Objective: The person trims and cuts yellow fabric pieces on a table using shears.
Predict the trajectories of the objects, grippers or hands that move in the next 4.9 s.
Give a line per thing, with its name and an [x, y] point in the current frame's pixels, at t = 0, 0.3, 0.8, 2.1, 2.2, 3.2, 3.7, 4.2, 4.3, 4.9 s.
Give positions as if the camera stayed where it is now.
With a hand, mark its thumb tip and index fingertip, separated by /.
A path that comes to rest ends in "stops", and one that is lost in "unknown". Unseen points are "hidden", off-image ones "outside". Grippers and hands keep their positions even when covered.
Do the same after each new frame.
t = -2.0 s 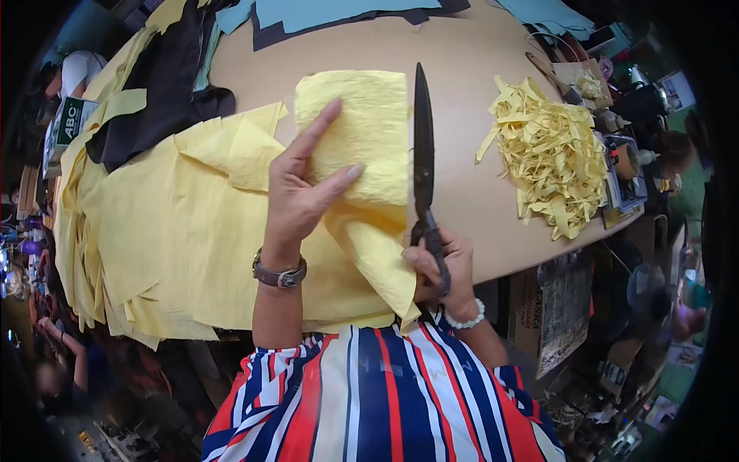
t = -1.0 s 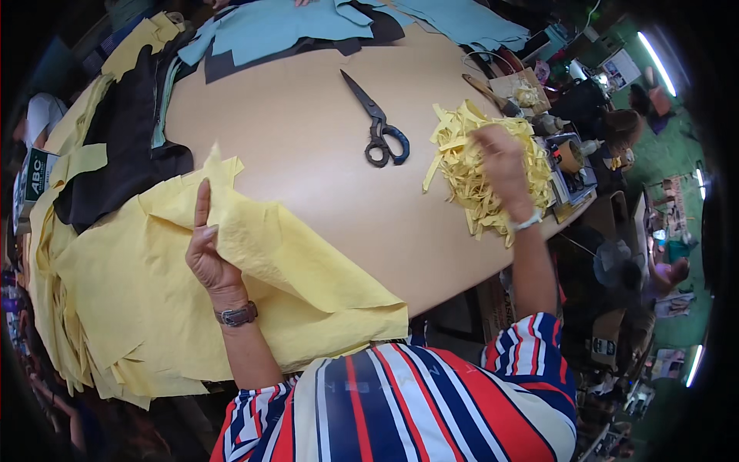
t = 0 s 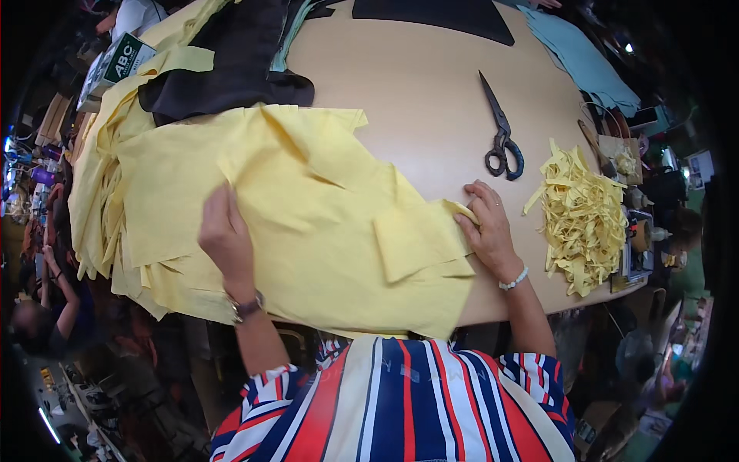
large black shears: [502, 132] [502, 132] [499, 128] [484, 279] [484, 280] [477, 275] [476, 279] [474, 284] [477, 284] [473, 277]
yellow fabric piece with two straps: [329, 219] [262, 164] [279, 141] [312, 151] [312, 152] [306, 158] stops
left hand: [234, 197]/[226, 180] [183, 66]/[201, 39] [437, 211]/[443, 191] [417, 180]/[441, 162] [415, 183]/[441, 165] [407, 197]/[434, 179] [402, 193]/[432, 177] [398, 192]/[428, 174] [400, 195]/[430, 179] [406, 208]/[435, 193]
right hand: [457, 217]/[470, 201] [447, 172]/[455, 155] [499, 145]/[508, 134] [483, 347]/[487, 325] [483, 346]/[486, 324] [475, 345]/[484, 322] [467, 344]/[486, 327] [468, 342]/[486, 333] [475, 349]/[487, 332] [468, 343]/[482, 325]

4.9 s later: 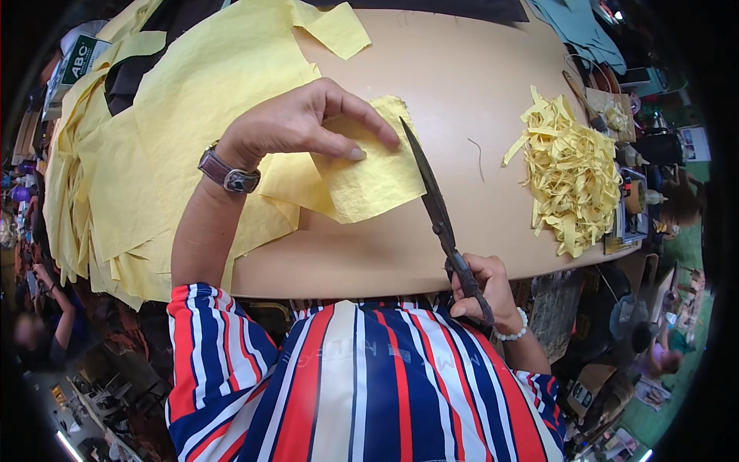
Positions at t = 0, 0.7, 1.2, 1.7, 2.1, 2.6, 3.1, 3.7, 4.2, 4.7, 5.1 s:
large black shears: [447, 237] [442, 238] [438, 237] [434, 237] [432, 211] [352, 172] [352, 172] [338, 136] [491, 103] [501, 100] [501, 100]
yellow fabric piece with two straps: [229, 119] [230, 119] [231, 116] [238, 112] [230, 113] [226, 107] [210, 129] [244, 129] [249, 123] [251, 124] [258, 108]
left hand: [357, 161]/[391, 141] [356, 162]/[390, 146] [355, 169]/[391, 156] [362, 180]/[398, 171] [316, 181]/[339, 180] [222, 159]/[235, 167] [364, 184]/[388, 180] [286, 114]/[264, 92] [243, 114]/[200, 95] [188, 132]/[191, 123] [181, 82]/[185, 75]
right hand: [444, 313]/[461, 290] [437, 306]/[460, 295] [433, 308]/[452, 288] [424, 300]/[451, 291] [418, 262]/[444, 261] [361, 215]/[380, 178] [465, 111]/[483, 92] [348, 148]/[354, 111] [467, 88]/[464, 65] [403, 21]/[405, 22] [345, 154]/[347, 110]

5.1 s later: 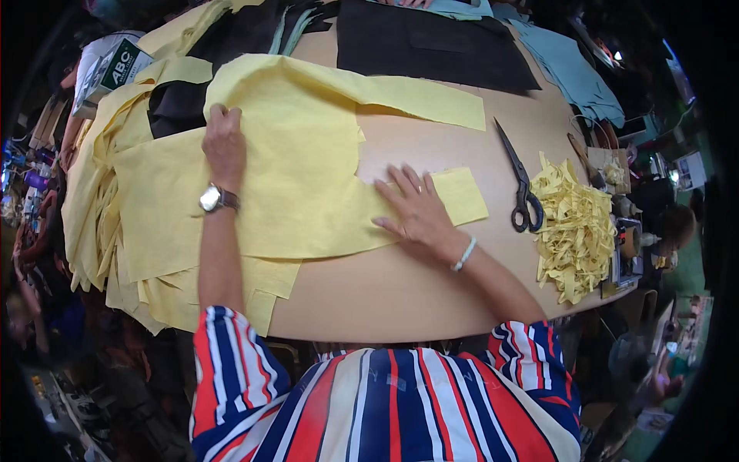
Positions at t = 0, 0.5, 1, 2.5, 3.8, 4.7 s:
large black shears: [523, 185] [523, 185] [519, 182] [475, 310] [483, 295] [474, 289]
yellow fabric piece with two straps: [303, 162] [285, 145] [284, 143] [284, 166] [288, 179] [286, 181]
left hand: [227, 121]/[232, 115] [246, 60]/[250, 54] [311, 115]/[315, 89] [420, 284]/[426, 267] [430, 289]/[437, 270] [432, 290]/[440, 273]
right hand: [380, 214]/[383, 174] [404, 272]/[401, 236] [513, 218]/[518, 205] [500, 354]/[506, 345] [503, 337]/[518, 325] [496, 328]/[507, 317]

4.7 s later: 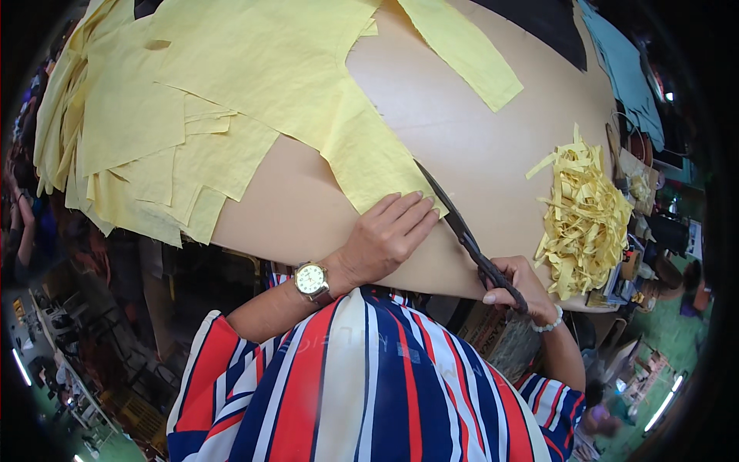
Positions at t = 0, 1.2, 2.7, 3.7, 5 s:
large black shears: [473, 247] [460, 232] [452, 214] [449, 209] [426, 226]
yellow fabric piece with two straps: [271, 64] [273, 74] [270, 77] [271, 81] [250, 41]
left hand: [418, 230]/[432, 212] [419, 238]/[435, 218] [422, 244]/[438, 224] [422, 248]/[440, 227] [320, 156]/[309, 117]
right hand: [479, 300]/[494, 290] [466, 287]/[484, 280] [458, 266]/[479, 260] [458, 255]/[480, 257] [436, 270]/[454, 277]

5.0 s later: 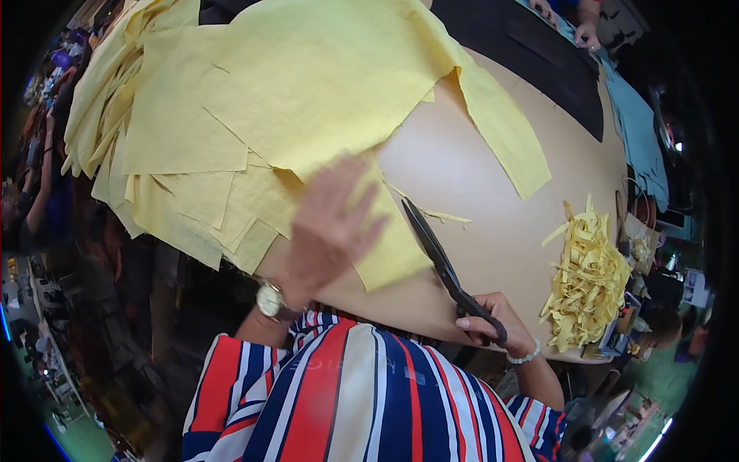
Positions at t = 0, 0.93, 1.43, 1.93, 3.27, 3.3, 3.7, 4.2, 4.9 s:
large black shears: [453, 283] [468, 307] [459, 300] [456, 299] [450, 294] [450, 294] [448, 294] [445, 296] [439, 295]
yellow fabric piece with two straps: [323, 87] [318, 124] [319, 126] [320, 132] [319, 138] [319, 138] [317, 142] [314, 148] [319, 154]
left hand: [376, 212]/[373, 176] [406, 267]/[406, 260] [410, 277]/[411, 269] [411, 282]/[414, 274] [380, 284]/[413, 255] [383, 285]/[413, 257] [386, 290]/[413, 263] [384, 293]/[416, 268] [382, 300]/[420, 275]
right hand: [458, 322]/[471, 329] [483, 355]/[489, 351] [470, 346]/[479, 340] [462, 341]/[474, 338] [456, 336]/[465, 337] [456, 335]/[465, 337] [455, 334]/[464, 336] [451, 334]/[459, 337] [442, 337]/[451, 343]

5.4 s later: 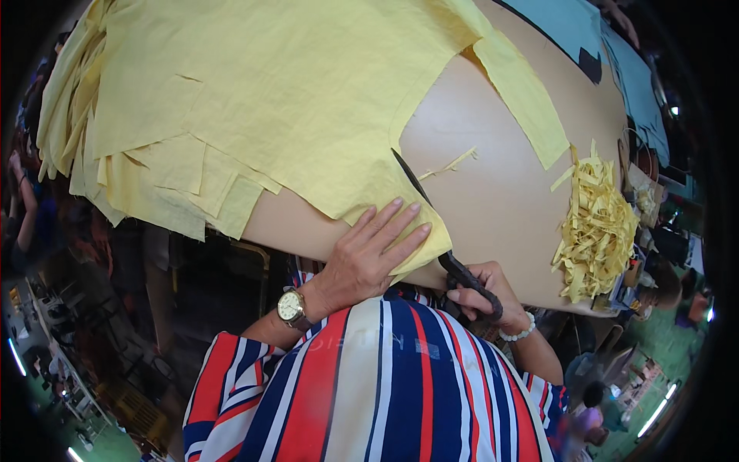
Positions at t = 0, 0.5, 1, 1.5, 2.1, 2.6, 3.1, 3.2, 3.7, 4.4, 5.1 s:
large black shears: [445, 245] [438, 246] [434, 246] [431, 238] [437, 249] [445, 249] [449, 240] [448, 242] [447, 243] [452, 243] [458, 240]
yellow fabric piece with two straps: [300, 98] [305, 100] [323, 99] [335, 96] [367, 97] [380, 88] [381, 91] [380, 93] [384, 98] [394, 103] [403, 106]
left hand: [388, 258]/[426, 225] [392, 262]/[429, 228] [409, 264]/[433, 233] [401, 266]/[433, 237] [382, 262]/[417, 200] [400, 201]/[434, 173] [410, 211]/[442, 188] [410, 212]/[443, 189] [408, 220]/[445, 197] [408, 229]/[454, 209] [413, 237]/[457, 217]
right hand: [450, 293]/[458, 299] [440, 294]/[453, 305] [431, 292]/[442, 307] [425, 288]/[434, 303] [429, 295]/[431, 304] [437, 303]/[436, 311] [441, 294]/[440, 304] [439, 295]/[438, 306] [436, 290]/[433, 301] [438, 285]/[433, 298] [442, 278]/[437, 292]

